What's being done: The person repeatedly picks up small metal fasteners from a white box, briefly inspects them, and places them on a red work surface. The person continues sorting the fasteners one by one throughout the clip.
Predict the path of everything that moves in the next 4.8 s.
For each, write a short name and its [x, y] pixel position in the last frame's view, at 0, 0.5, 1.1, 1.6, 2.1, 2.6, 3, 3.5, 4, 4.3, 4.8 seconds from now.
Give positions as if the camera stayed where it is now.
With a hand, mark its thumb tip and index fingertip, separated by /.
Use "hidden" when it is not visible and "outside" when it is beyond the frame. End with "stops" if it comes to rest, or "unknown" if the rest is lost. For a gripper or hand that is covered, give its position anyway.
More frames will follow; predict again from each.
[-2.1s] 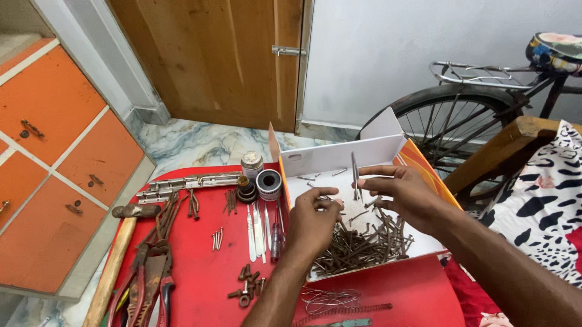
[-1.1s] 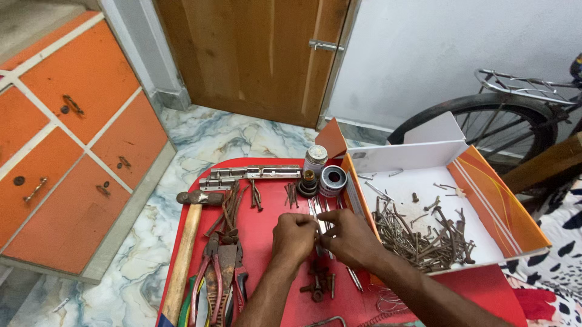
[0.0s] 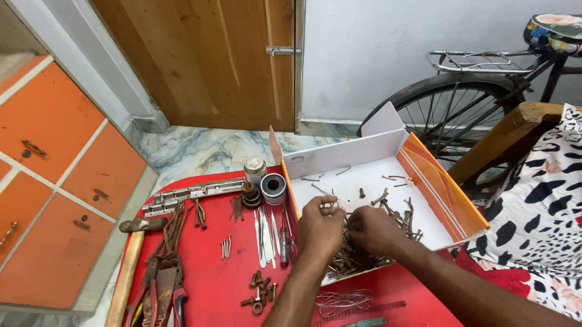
long bent rusty rod: hidden [371, 181] [211, 210] [151, 228] hidden hidden hidden hidden hidden hidden hidden
steel screw: hidden hidden hidden hidden hidden hidden hidden hidden [342, 205] [330, 199] [292, 196]
left hand: [342, 210]/[334, 203] [329, 206]/[326, 196] [207, 218]/[212, 213] [143, 241]/[145, 237] [193, 216]/[193, 209] [301, 201]/[301, 190] [329, 206]/[323, 195] [320, 210]/[317, 200] [311, 207]/[309, 196] [316, 204]/[315, 200] [280, 197]/[281, 191]
right hand: [351, 236]/[353, 228] [372, 185]/[368, 176] [212, 224]/[210, 215] [157, 249]/[159, 234] [194, 235]/[192, 218] [323, 214]/[311, 199] [338, 254]/[333, 215] [334, 231]/[345, 229] [345, 207]/[344, 213] [332, 195]/[324, 203] [284, 205]/[286, 199]

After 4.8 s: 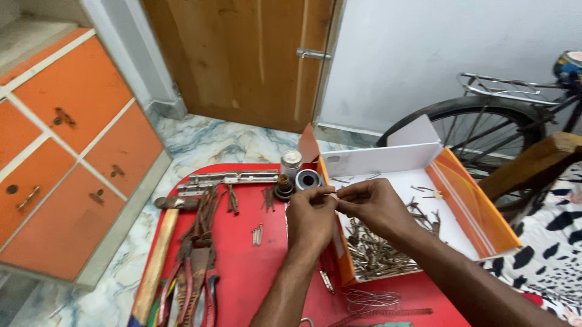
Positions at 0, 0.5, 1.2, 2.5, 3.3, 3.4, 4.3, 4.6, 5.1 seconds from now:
steel screw: [335, 196] [251, 236] hidden [262, 236] stops
thick rusty nail: hidden hidden hidden [334, 192] [230, 194] [233, 195] stops
left hand: [334, 194]/[333, 189] [244, 233]/[245, 231] [300, 201]/[297, 198] [332, 191]/[332, 193] [220, 198]/[224, 204] [220, 193]/[221, 191] [372, 200]/[349, 181] [375, 215]/[365, 204] [374, 223]/[363, 212]
right hand: [335, 203]/[334, 197] [249, 246]/[247, 238] [304, 221]/[299, 206] [339, 188]/[337, 183] [222, 208]/[217, 195] [225, 208]/[223, 196] [368, 214]/[362, 193] [381, 243]/[375, 232] [383, 251]/[390, 247]

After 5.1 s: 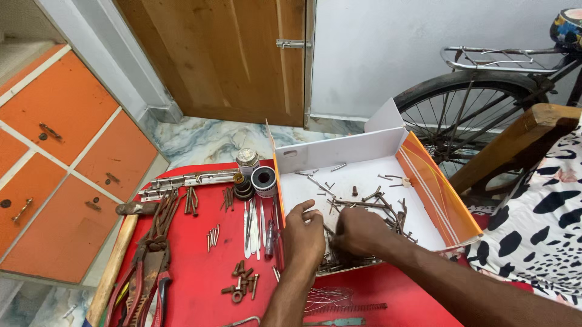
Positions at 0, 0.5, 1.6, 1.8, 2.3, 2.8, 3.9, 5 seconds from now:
thin dark nail: hidden [302, 185] [233, 192] [220, 196] stops
steel screw: hidden hidden hidden hidden hidden hidden [217, 234] [208, 241]
left hand: [316, 215]/[310, 204] [291, 198]/[294, 193] [217, 190]/[214, 186] [235, 189]/[234, 182] [300, 192]/[296, 192] [299, 185]/[297, 190] [189, 229]/[186, 228] [303, 189]/[303, 195]
right hand: [335, 243]/[344, 239] [299, 198]/[297, 195] [209, 212]/[211, 198] [251, 203]/[251, 193] [310, 228]/[308, 216] [316, 227]/[318, 220] [204, 250]/[199, 243] [302, 254]/[306, 246]

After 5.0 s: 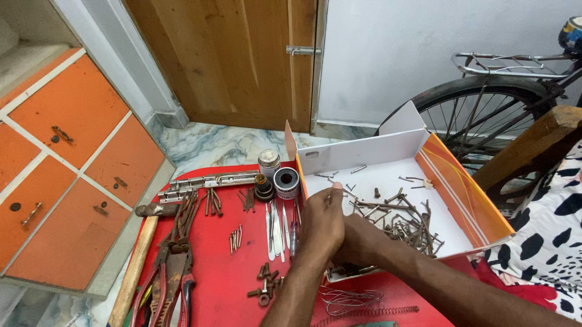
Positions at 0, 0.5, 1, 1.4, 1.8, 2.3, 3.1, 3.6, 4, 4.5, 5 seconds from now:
slim rusty pin: hidden [334, 218] [299, 194] [242, 242] [219, 292] [215, 305] [220, 305] stops
long shiny nail: hidden hidden hidden hidden hidden hidden hidden hidden hidden [331, 205] [283, 225]
left hand: [337, 186]/[333, 193] [327, 187]/[329, 196] [294, 190]/[300, 193] [238, 244]/[236, 244] [213, 298]/[207, 295] [204, 312]/[197, 306] [336, 209]/[334, 200] [326, 205]/[319, 195] [322, 210]/[316, 201] [310, 216]/[306, 207] [273, 219]/[281, 214]
right hand: [331, 253]/[333, 245] [342, 218]/[350, 217] [299, 193]/[295, 192] [245, 256]/[239, 242] [221, 313]/[214, 298] [224, 319]/[219, 305] [338, 230]/[336, 215] [356, 239]/[356, 235] [339, 246]/[340, 241] [340, 208]/[334, 209] [292, 217]/[281, 215]

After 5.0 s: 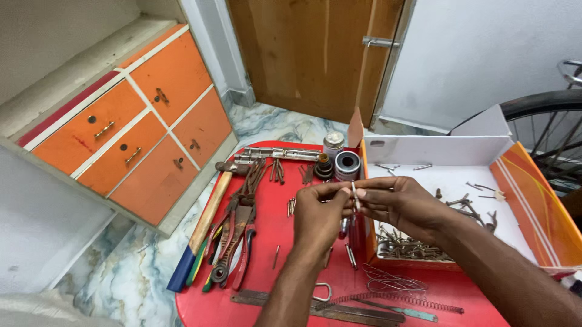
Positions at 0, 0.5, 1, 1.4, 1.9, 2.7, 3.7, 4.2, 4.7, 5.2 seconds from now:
long shiny nail: [355, 196] [271, 250] [289, 259] hidden hidden [291, 268] stops
short rusty screw: hidden hidden hidden hidden hidden hidden hidden hidden [398, 186] [342, 179]
left hand: [347, 188]/[353, 186] [261, 242]/[263, 242] [273, 238]/[265, 242] [326, 195]/[328, 191] [368, 177]/[373, 175] [284, 203]/[286, 201] [397, 178]/[393, 178] [400, 170]/[394, 180] [390, 173]/[392, 181] [337, 176]/[336, 177]
right hand: [362, 191]/[350, 189] [266, 246]/[264, 237] [281, 241]/[283, 229] [346, 204]/[342, 198] [387, 214]/[391, 218] [289, 208]/[292, 202] [399, 192]/[397, 186] [390, 241]/[396, 238] [402, 183]/[396, 188] [338, 179]/[331, 178]

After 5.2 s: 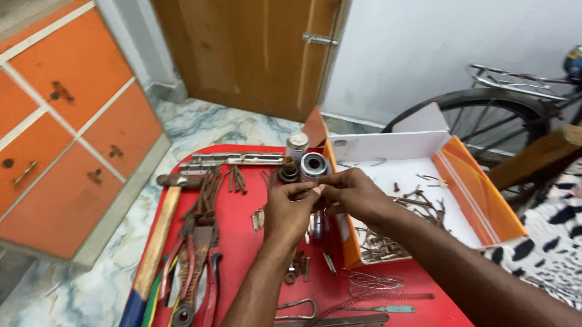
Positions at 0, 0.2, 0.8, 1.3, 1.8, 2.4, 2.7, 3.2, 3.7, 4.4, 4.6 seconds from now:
short rusty screw: [318, 186] [275, 190] [230, 178] [235, 183] stops
steel screw: hidden hidden hidden hidden hidden [327, 181] [268, 215] stops
left hand: [321, 187]/[317, 186] [270, 190]/[266, 189] [230, 172]/[229, 169] [357, 181]/[354, 172] [369, 200]/[364, 192] [331, 186]/[326, 179] [268, 215]/[259, 215] [257, 227]/[248, 222] [340, 189]/[334, 181] [386, 196]/[365, 182] [384, 193]/[369, 182]
right hand: [320, 189]/[309, 188] [279, 195]/[273, 188] [249, 185]/[241, 173] [372, 193]/[365, 187] [375, 230]/[372, 219] [331, 185]/[330, 174] [269, 222]/[264, 213] [275, 228]/[271, 215] [340, 194]/[333, 183] [370, 234]/[366, 227] [392, 211]/[392, 202]

